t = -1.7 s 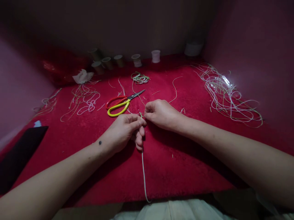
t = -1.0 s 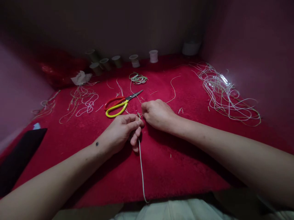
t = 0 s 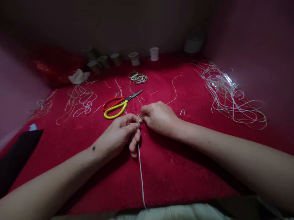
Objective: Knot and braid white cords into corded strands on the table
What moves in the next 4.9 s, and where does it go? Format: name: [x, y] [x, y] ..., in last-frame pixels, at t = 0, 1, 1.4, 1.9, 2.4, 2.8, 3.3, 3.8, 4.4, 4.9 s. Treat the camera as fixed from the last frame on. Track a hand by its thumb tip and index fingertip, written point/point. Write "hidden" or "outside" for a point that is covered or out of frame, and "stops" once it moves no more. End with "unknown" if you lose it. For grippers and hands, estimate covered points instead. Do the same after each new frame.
left hand: [143, 125]/[143, 123] [142, 127]/[141, 131] [148, 137]/[153, 125] [146, 145]/[145, 152] [116, 127]/[116, 128] [130, 122]/[128, 124] [137, 120]/[135, 123] [137, 122]/[135, 119] [144, 137]/[147, 147] [134, 127]/[135, 132]
right hand: [145, 117]/[144, 120] [149, 119]/[148, 124] [145, 118]/[146, 121] [146, 120]/[146, 122] [147, 122]/[146, 121] [150, 123]/[142, 126] [143, 121]/[141, 122] [147, 116]/[145, 118] [169, 86]/[169, 84] [181, 81]/[175, 77]

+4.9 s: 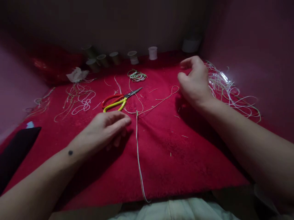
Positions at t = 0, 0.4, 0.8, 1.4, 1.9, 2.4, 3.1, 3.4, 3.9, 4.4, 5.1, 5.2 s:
left hand: [134, 123]/[134, 127] [143, 122]/[143, 127] [146, 122]/[143, 130] [142, 121]/[143, 125] [142, 127]/[146, 124] [143, 135]/[141, 142] [127, 119]/[130, 117] [133, 118]/[136, 115] [135, 120]/[141, 113] [143, 126]/[144, 133] [144, 133]/[146, 141] [145, 133]/[146, 141]
right hand: [179, 78]/[174, 74] [144, 115]/[143, 117] [146, 115]/[144, 117] [146, 114]/[146, 116] [143, 118]/[146, 121] [145, 113]/[148, 115] [142, 115]/[143, 117] [145, 117]/[141, 116] [143, 119]/[141, 120] [152, 107]/[151, 111] [173, 75]/[180, 74] [167, 80]/[170, 79]

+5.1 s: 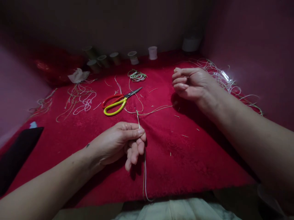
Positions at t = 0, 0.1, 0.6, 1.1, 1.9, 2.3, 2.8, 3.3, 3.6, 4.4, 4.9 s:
left hand: [144, 133]/[145, 141] [144, 133]/[145, 140] [145, 132]/[146, 140] [136, 121]/[139, 123] [143, 122]/[141, 129] [143, 121]/[139, 129] [142, 118]/[139, 120] [142, 117]/[139, 120] [140, 118]/[139, 117] stops
right hand: [172, 75]/[179, 73] [166, 79]/[169, 79] [152, 110]/[151, 112] [146, 112]/[144, 112] [145, 114]/[144, 117] [140, 115]/[142, 115] [144, 115]/[142, 117] [145, 114]/[142, 114] [143, 115]/[140, 115] [145, 118]/[136, 118] [144, 117]/[136, 118]

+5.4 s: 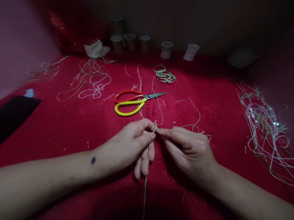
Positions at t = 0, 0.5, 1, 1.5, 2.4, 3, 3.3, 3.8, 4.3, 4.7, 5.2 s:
knotted white and green cord strand: [155, 128] [155, 128] [155, 128] [155, 128] [155, 128] [155, 128] [155, 128] [155, 128] [155, 128] [157, 131] [161, 135]
left hand: [160, 134]/[158, 136] [160, 134]/[158, 138] [160, 134]/[157, 141] [160, 134]/[157, 141] [160, 134]/[157, 142] [159, 135]/[157, 142] [159, 135]/[157, 142] [160, 134]/[158, 142] [161, 136]/[158, 138] [162, 144]/[155, 151] [177, 165]/[187, 144]
right hand: [167, 138]/[155, 133] [166, 138]/[155, 135] [168, 138]/[154, 133] [169, 137]/[154, 132] [168, 137]/[156, 130] [167, 137]/[155, 129] [167, 136]/[154, 128] [167, 137]/[155, 127] [166, 137]/[162, 139] [167, 137]/[170, 144] [173, 137]/[175, 139]

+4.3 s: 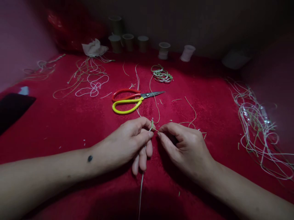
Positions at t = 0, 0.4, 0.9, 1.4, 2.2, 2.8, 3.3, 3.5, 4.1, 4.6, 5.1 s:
knotted white and green cord strand: [152, 126] [154, 128] [157, 132] [159, 136] [155, 127] [153, 128] [154, 131] [153, 131] [153, 126] stops
left hand: [157, 133]/[155, 136] [158, 141]/[152, 148] [173, 160]/[183, 140] [103, 144]/[92, 159] [147, 132]/[139, 134] [151, 130]/[144, 131] [154, 146]/[147, 157] [158, 150]/[161, 163] [155, 151]/[157, 165] [154, 135]/[156, 143] [159, 135]/[153, 149]
right hand: [162, 134]/[159, 137] [163, 134]/[166, 141] [169, 133]/[171, 136] [169, 133]/[174, 134] [164, 134]/[155, 132] [157, 131]/[152, 129] [172, 121]/[171, 122] [184, 112]/[186, 111] [216, 100]/[221, 99] [163, 129]/[158, 128] [163, 133]/[160, 137]

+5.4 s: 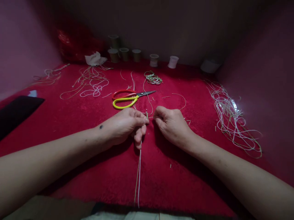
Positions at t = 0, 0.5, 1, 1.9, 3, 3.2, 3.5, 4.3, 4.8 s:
left hand: [151, 122]/[146, 132] [148, 121]/[150, 126] [157, 134]/[165, 134] [145, 115]/[137, 126] [147, 121]/[139, 125] [147, 121]/[140, 125] [147, 121]/[140, 124] [152, 138]/[154, 148] [151, 138]/[150, 148]
right hand: [158, 117]/[156, 120] [158, 118]/[157, 122] [151, 120]/[154, 122] [159, 119]/[154, 120] [162, 121]/[152, 121] [158, 122]/[152, 120] [150, 122]/[150, 122] [160, 114]/[162, 116] [196, 93]/[203, 92]

